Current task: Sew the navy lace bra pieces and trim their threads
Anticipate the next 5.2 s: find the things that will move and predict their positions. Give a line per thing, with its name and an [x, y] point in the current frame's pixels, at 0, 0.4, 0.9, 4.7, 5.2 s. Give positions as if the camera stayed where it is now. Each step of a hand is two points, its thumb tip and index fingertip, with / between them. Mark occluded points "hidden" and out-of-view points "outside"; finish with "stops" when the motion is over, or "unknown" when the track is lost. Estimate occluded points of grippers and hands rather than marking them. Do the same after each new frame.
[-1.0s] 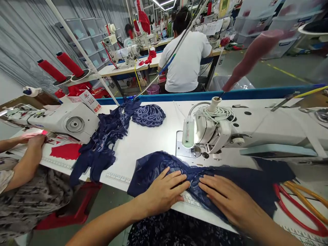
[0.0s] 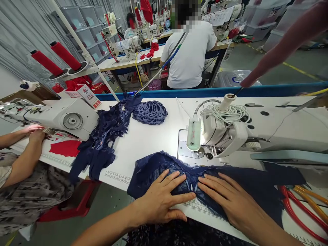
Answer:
navy lace bra: [192, 180] [195, 183] [186, 186] [166, 192] [165, 195]
left hand: [188, 222]/[195, 195] [190, 203]/[187, 202] [171, 182]/[175, 182] [174, 178]/[176, 174] [173, 178]/[175, 174]
right hand: [228, 195]/[198, 184] [225, 196]/[208, 187] [225, 195]/[213, 181] unknown

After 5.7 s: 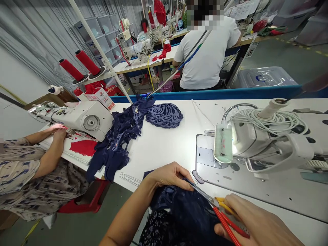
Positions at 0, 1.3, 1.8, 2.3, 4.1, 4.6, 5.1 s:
navy lace bra: [184, 208] [181, 190] [179, 194] [186, 200] [216, 218] [215, 223] [218, 232]
red and yellow handled scissors: hidden hidden outside outside outside [316, 223] [284, 227]
left hand: [195, 193]/[196, 187] [215, 207]/[214, 186] unknown

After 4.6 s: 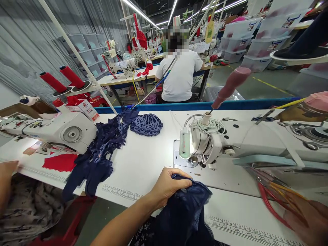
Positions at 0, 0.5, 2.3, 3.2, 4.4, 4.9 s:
navy lace bra: [184, 210] [187, 218] [177, 234] [96, 242] [186, 184] [187, 185]
red and yellow handled scissors: [245, 195] [231, 204] [277, 195] stops
left hand: [197, 183]/[192, 181] [199, 191]/[195, 190] [165, 245]/[166, 230] [81, 193]/[85, 189] [209, 231]/[200, 192] [209, 237]/[202, 196]

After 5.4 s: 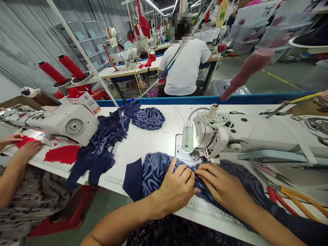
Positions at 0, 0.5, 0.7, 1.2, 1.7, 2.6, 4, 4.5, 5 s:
navy lace bra: [196, 181] [196, 178] [196, 178] [190, 178] [191, 179] [194, 178] [193, 178] [165, 189] [162, 191]
left hand: [202, 192]/[195, 177] [198, 187]/[194, 173] [198, 188]/[194, 172] [208, 216]/[199, 186] [209, 220]/[200, 187] [201, 192]/[195, 178] [192, 173]/[187, 160] [161, 167]/[162, 169] [164, 181]/[168, 178]
right hand: [204, 176]/[197, 174] [206, 178]/[197, 172] [207, 178]/[196, 173] [189, 164]/[193, 167] [189, 164]/[193, 167] [205, 178]/[194, 172] [213, 171]/[212, 170] [186, 192]/[176, 181] [173, 173]/[176, 179]

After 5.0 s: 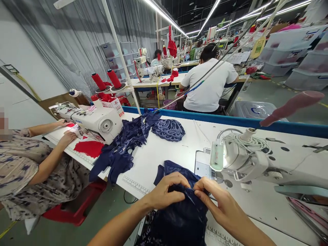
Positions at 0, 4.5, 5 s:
navy lace bra: [183, 205] [188, 198] [146, 133]
left hand: [187, 195]/[191, 193] [187, 189]/[186, 189] [181, 129]/[182, 129]

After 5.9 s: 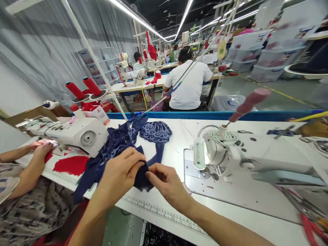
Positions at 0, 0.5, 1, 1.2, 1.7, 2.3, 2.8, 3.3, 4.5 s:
navy lace bra: [142, 171] [172, 202] [168, 194] [169, 191] [170, 187] [171, 185] stops
left hand: [144, 160]/[149, 161] [197, 179]/[195, 173] [202, 198]/[200, 183] [204, 197]/[202, 184] [207, 192]/[206, 179] [205, 190]/[205, 177] [203, 189]/[204, 178] [202, 190]/[205, 178] [202, 189]/[204, 182]
right hand: [150, 172]/[152, 180] [204, 191]/[199, 190] [214, 183]/[203, 176] [220, 188]/[204, 179] [221, 186]/[213, 186] [221, 187]/[213, 188] [219, 187]/[215, 189] [226, 184]/[220, 182] [218, 188]/[207, 183]

